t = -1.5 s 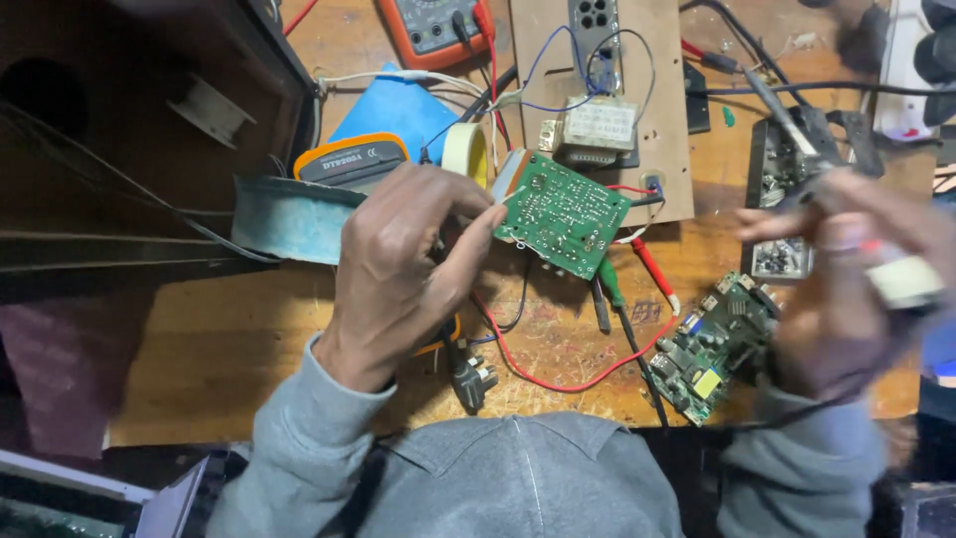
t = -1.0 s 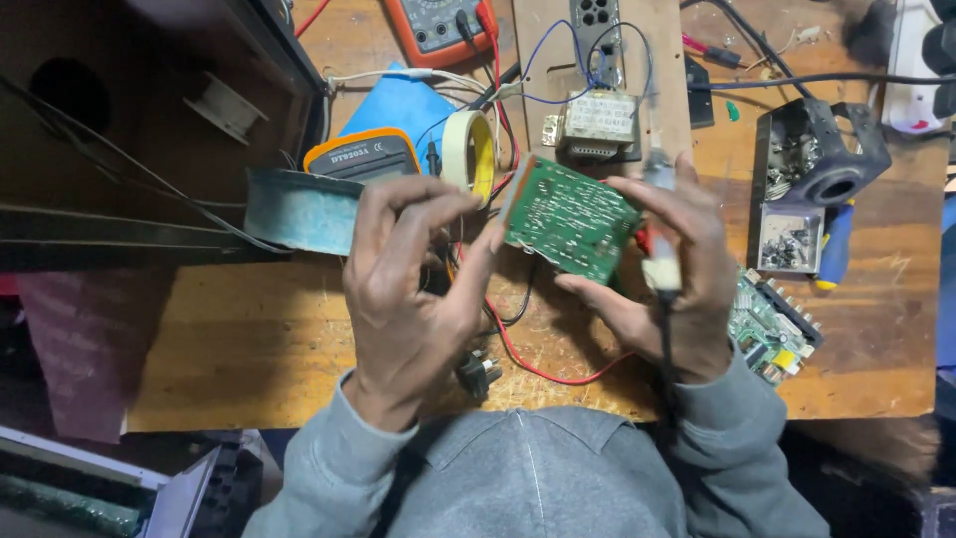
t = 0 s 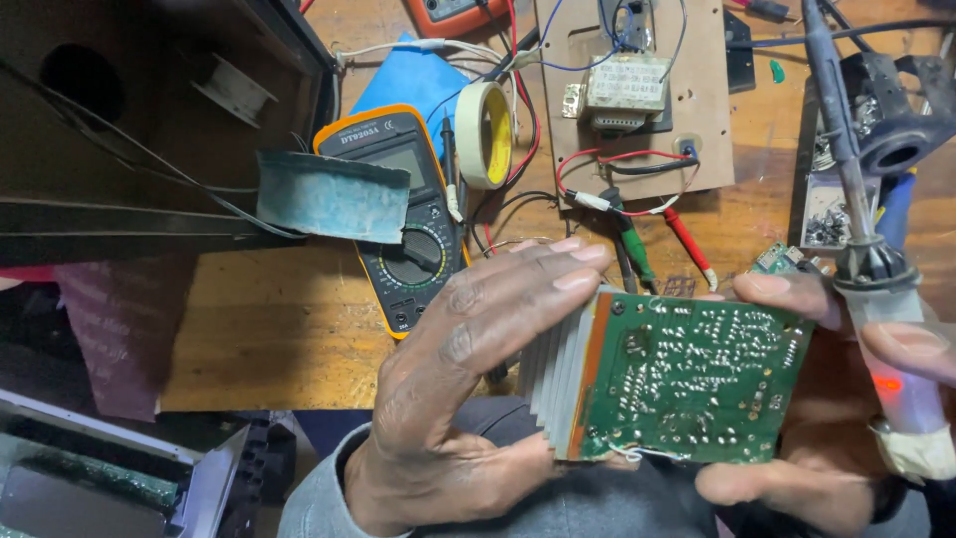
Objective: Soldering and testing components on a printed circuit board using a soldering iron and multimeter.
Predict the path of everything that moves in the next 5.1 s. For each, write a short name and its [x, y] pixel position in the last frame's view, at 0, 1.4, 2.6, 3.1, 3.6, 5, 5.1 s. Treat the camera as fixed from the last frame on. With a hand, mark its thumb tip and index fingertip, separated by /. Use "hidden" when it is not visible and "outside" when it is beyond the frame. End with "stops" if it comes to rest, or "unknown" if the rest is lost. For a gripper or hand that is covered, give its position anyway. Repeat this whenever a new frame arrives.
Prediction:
green circuit board with heatsink: [680, 378] [671, 384] [670, 373] [674, 367] [676, 376] [668, 357] [669, 355]
soldering iron: [874, 291] [862, 284] [855, 272] [853, 273] [868, 282] [855, 270] [855, 268]
left hand: [625, 444]/[577, 284] [640, 483]/[565, 293] [634, 469]/[557, 278] [629, 457]/[560, 275] [616, 438]/[562, 281] [616, 402]/[558, 271] [615, 396]/[561, 272]
right hand: [740, 453]/[751, 283] [852, 315]/[735, 285] [849, 300]/[736, 277] [842, 311]/[735, 280] [752, 469]/[750, 289] [702, 488]/[814, 287] [693, 475]/[848, 302]

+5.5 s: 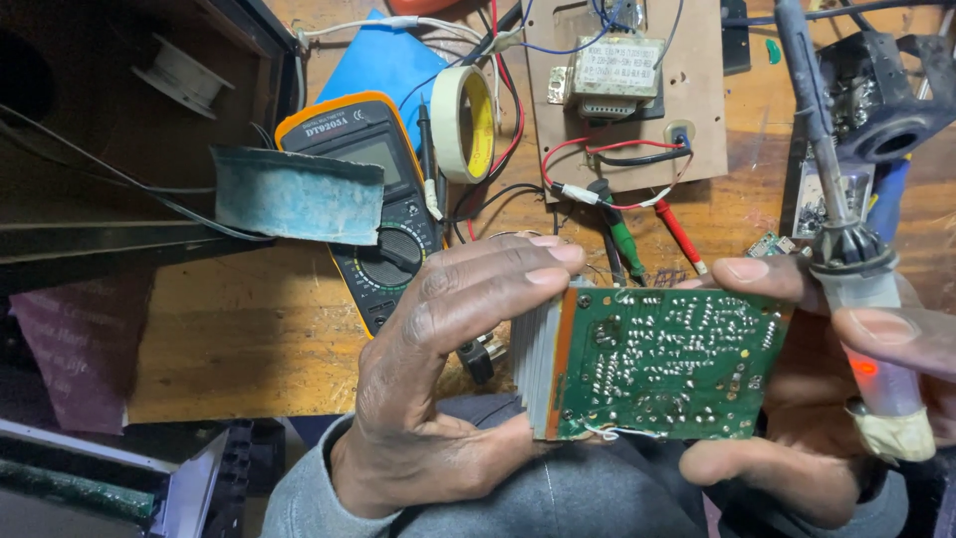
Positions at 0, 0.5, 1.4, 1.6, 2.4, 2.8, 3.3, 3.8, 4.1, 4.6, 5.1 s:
green circuit board with heatsink: [660, 363] [659, 363] [667, 366] [665, 365] [662, 367] [653, 377] [659, 391] [651, 391] [662, 392] [627, 346] [609, 233]
soldering iron: [853, 266] [848, 257] [855, 256] [852, 253] [846, 255] [836, 271] [837, 287] [816, 293] [825, 288] outside outside
left hand: [598, 401]/[545, 282] [617, 436]/[543, 272] [631, 458]/[556, 268] [630, 461]/[555, 267] [627, 476]/[551, 271] [625, 453]/[537, 287] [638, 479]/[546, 301] [630, 447]/[544, 303] [634, 467]/[550, 305] [603, 404]/[524, 262] [591, 298]/[513, 164]
right hand: [683, 476]/[810, 286] [775, 460]/[770, 277] [850, 300]/[727, 273] [844, 296]/[721, 270] [755, 517]/[861, 296] [850, 418]/[763, 241] [838, 316]/[709, 285] [779, 401]/[734, 295] [749, 528]/[820, 315] outside/[899, 241] outside

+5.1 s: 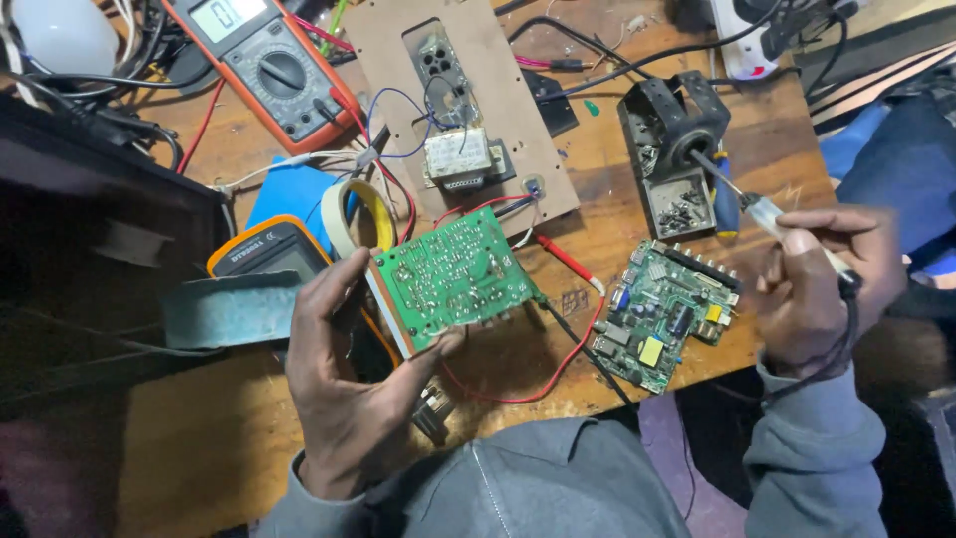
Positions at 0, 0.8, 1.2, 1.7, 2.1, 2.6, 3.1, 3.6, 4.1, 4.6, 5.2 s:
green circuit board with heatsink: [448, 281] [388, 197] [411, 203] [391, 191] [359, 128] [364, 132] [311, 137] [287, 141] [264, 149] [444, 231] [498, 325]
soldering iron: [765, 214] [695, 182] stops
green test probe: [515, 280] [515, 280] [515, 280] [515, 280] [515, 280] [515, 280] [515, 280] [517, 280] [549, 270] [546, 273] [548, 252]
left hand: [452, 333]/[358, 251] [394, 266]/[280, 206] [404, 270]/[290, 209] [388, 265]/[272, 209] [361, 209]/[246, 157] [355, 209]/[257, 158] [305, 211]/[234, 163] [263, 216]/[223, 152] [227, 226]/[219, 159] [419, 297]/[324, 210] [492, 373]/[456, 279]
right hand: [791, 234]/[796, 225] [800, 220]/[821, 208] [471, 274]/[489, 186] [457, 226]/[462, 118] [469, 213]/[469, 119] [465, 214]/[466, 114] [480, 196]/[481, 112] [509, 303]/[513, 266] [549, 286]/[546, 259] [554, 257]/[556, 245] [545, 271]/[551, 241]

